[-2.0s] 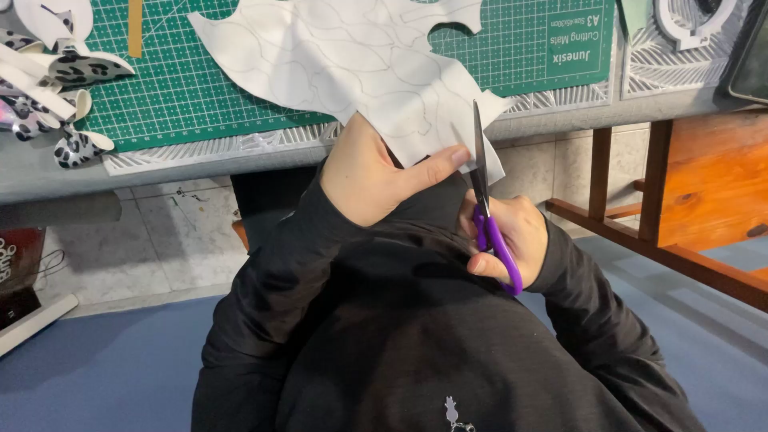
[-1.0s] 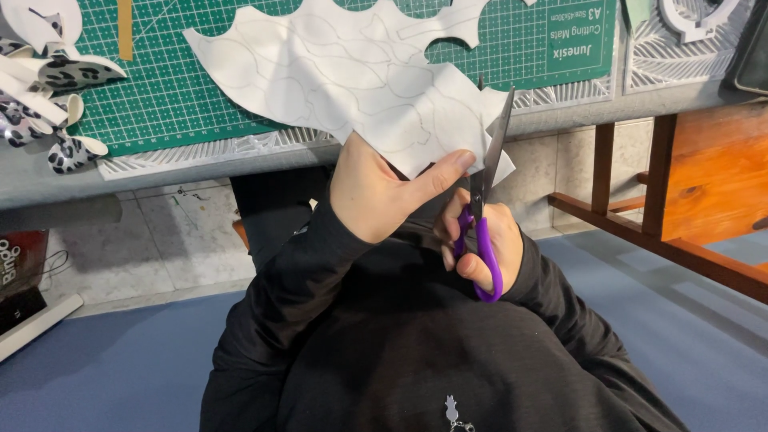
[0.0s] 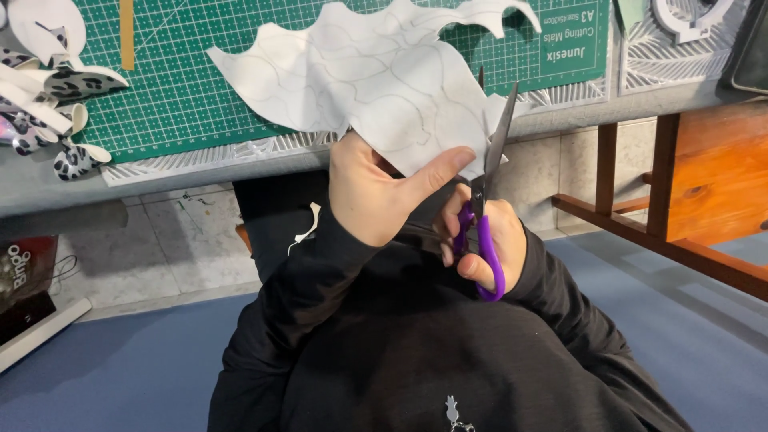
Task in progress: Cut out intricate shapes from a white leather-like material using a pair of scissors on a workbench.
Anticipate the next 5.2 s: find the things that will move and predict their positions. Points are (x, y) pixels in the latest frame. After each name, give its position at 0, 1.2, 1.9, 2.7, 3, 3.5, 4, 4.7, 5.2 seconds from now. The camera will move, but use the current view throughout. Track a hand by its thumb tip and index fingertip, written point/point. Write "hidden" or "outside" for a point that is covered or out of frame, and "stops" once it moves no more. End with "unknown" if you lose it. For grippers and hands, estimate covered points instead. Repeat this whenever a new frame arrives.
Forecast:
white leather-like sheet with traced outlines: (378, 78) (376, 86) (376, 90) (378, 90) (383, 90) (381, 93) (382, 93) (386, 97) (394, 96)
left hand: (463, 160)/(451, 132) (439, 166)/(426, 122) (440, 172)/(431, 131) (438, 169)/(427, 121) (443, 175)/(432, 141) (437, 181)/(428, 131) (433, 173)/(425, 141) (431, 183)/(424, 144) (433, 181)/(422, 143)
right hand: (465, 273)/(456, 237) (458, 277)/(456, 238) (460, 282)/(454, 239) (461, 283)/(468, 246) (463, 282)/(471, 240) (467, 288)/(478, 246) (467, 291)/(480, 247) (474, 290)/(488, 247) (481, 292)/(485, 241)

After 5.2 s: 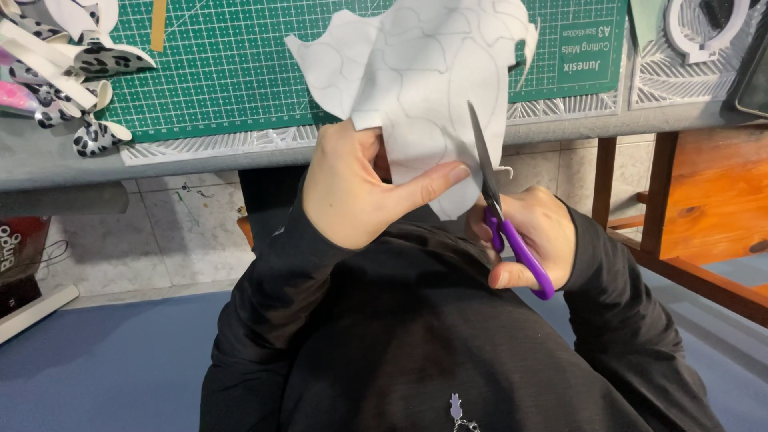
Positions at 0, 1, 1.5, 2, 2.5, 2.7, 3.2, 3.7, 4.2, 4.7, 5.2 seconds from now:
purple-handled scissors: (494, 205) (494, 204) (494, 204) (492, 204) (488, 197) (487, 197) (488, 197) (492, 195) (493, 195) (496, 183) (496, 181)
white leather-like sheet with traced outlines: (422, 91) (432, 92) (433, 92) (424, 82) (423, 87) (419, 86) (421, 82) (416, 72) (420, 80) (411, 84) (409, 85)
left hand: (455, 176)/(445, 139) (459, 183)/(449, 138) (455, 184)/(445, 157) (458, 165)/(445, 116) (456, 169)/(439, 132) (453, 171)/(439, 134) (457, 175)/(447, 136) (466, 162)/(453, 127) (464, 165)/(453, 120) (469, 167)/(453, 120) (465, 168)/(455, 132)
right hand: (493, 289)/(495, 242) (496, 287)/(496, 238) (492, 287)/(503, 241) (484, 277)/(481, 241) (462, 276)/(450, 238) (460, 274)/(447, 233) (460, 273)/(456, 236) (472, 282)/(451, 246) (468, 275)/(455, 243) (472, 277)/(449, 226) (477, 277)/(447, 232)

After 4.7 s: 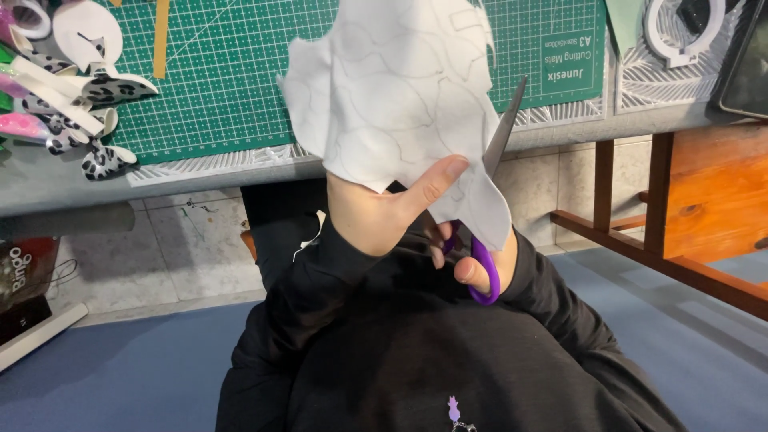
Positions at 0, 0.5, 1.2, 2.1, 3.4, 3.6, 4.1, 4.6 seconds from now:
white leather-like sheet with traced outlines: (398, 94) (396, 95) (384, 92) (382, 92) (388, 98) (392, 98) stops
left hand: (457, 171)/(441, 126) (453, 172)/(443, 138) (450, 163)/(442, 130) (445, 163)/(429, 124) (444, 174)/(426, 122) (448, 181)/(432, 133) (445, 181)/(429, 132) (444, 175)/(429, 127)
right hand: (465, 278)/(443, 230) (471, 277)/(442, 235) (466, 279)/(447, 237) (477, 292)/(455, 248) (470, 281)/(454, 249) (475, 286)/(457, 264) (471, 283)/(456, 253) (472, 284)/(455, 244)

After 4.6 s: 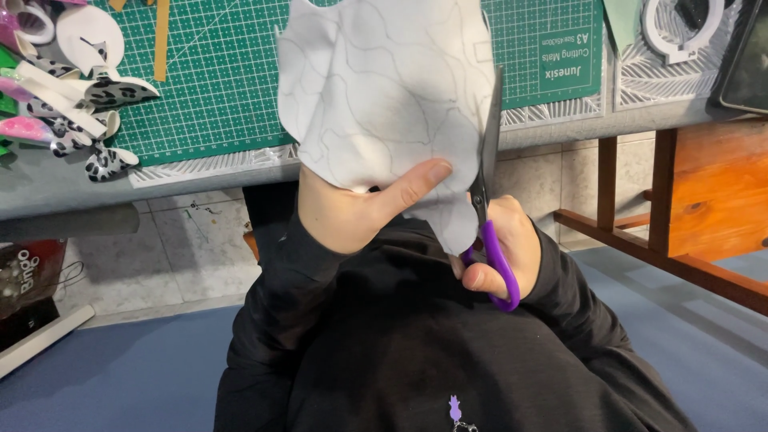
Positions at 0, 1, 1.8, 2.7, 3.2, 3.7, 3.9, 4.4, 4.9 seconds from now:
white leather-like sheet with traced outlines: (390, 98) (393, 103) (399, 104) (405, 101) (409, 103) (405, 103) (409, 103) (412, 105) (435, 91)
left hand: (440, 175)/(424, 127) (434, 186)/(419, 128) (430, 193)/(417, 116) (436, 183)/(414, 111) (434, 186)/(414, 111) (453, 191)/(432, 127) (452, 190)/(433, 133) (451, 188)/(435, 137) (427, 174)/(409, 103)
right hand: (469, 283)/(452, 244) (478, 291)/(478, 245) (473, 291)/(485, 251) (485, 289)/(485, 244) (478, 288)/(492, 246) (467, 281)/(468, 244) (464, 280)/(462, 240) (452, 269)/(461, 241) (491, 290)/(490, 248)

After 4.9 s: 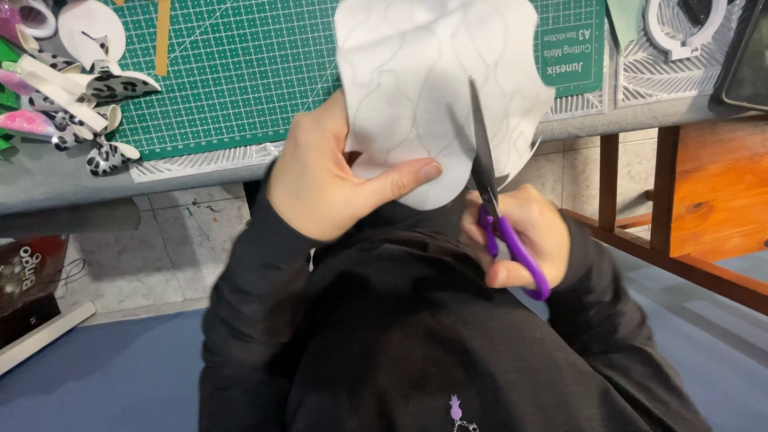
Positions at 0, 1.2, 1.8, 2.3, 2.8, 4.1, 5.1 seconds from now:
purple-handled scissors: (488, 198) (505, 190) (461, 174) (471, 184) stops
white leather-like sheet with traced outlines: (438, 89) (460, 100) (452, 81) (458, 90) (460, 95) (462, 108) (436, 92)
left hand: (430, 172)/(412, 101) (409, 167)/(431, 30) (432, 127)/(438, 115) (441, 126)/(434, 127) (443, 134)/(436, 134) (439, 148)/(447, 133) (432, 135)/(420, 96)
right hand: (493, 288)/(492, 246) (510, 277)/(515, 245) (431, 252)/(447, 221) (471, 276)/(440, 155) (477, 280)/(440, 149) (471, 284)/(430, 178) (462, 273)/(441, 184)

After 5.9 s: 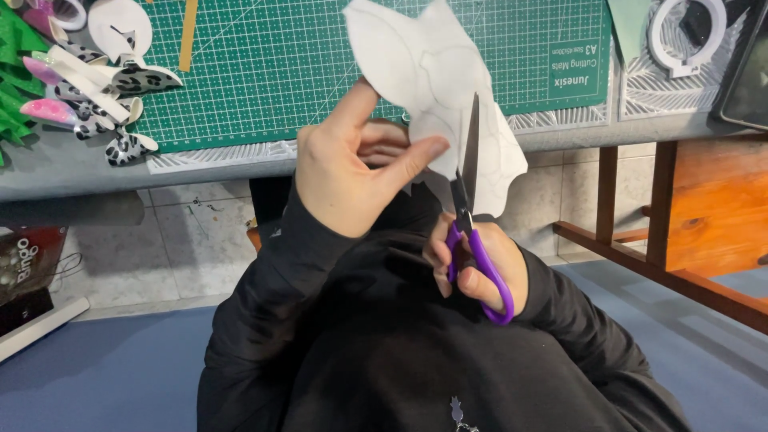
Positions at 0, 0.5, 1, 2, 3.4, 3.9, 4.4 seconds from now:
purple-handled scissors: (463, 210) (458, 209) (465, 209) (472, 206) (478, 199) stops
white leather-like sheet with traced outlines: (446, 98) (442, 108) (445, 108) (447, 102) (463, 96) (461, 89) (467, 103)
left hand: (442, 143)/(410, 75) (438, 162)/(406, 108) (442, 163)/(411, 108) (446, 167)/(419, 80) (448, 164)/(431, 62) (443, 155)/(422, 46) (445, 161)/(434, 43)
right hand: (469, 285)/(446, 265) (461, 285)/(443, 258) (474, 292)/(452, 254) (476, 292)/(469, 257) (475, 286)/(483, 249) (471, 283)/(488, 248) (483, 283)/(486, 242)

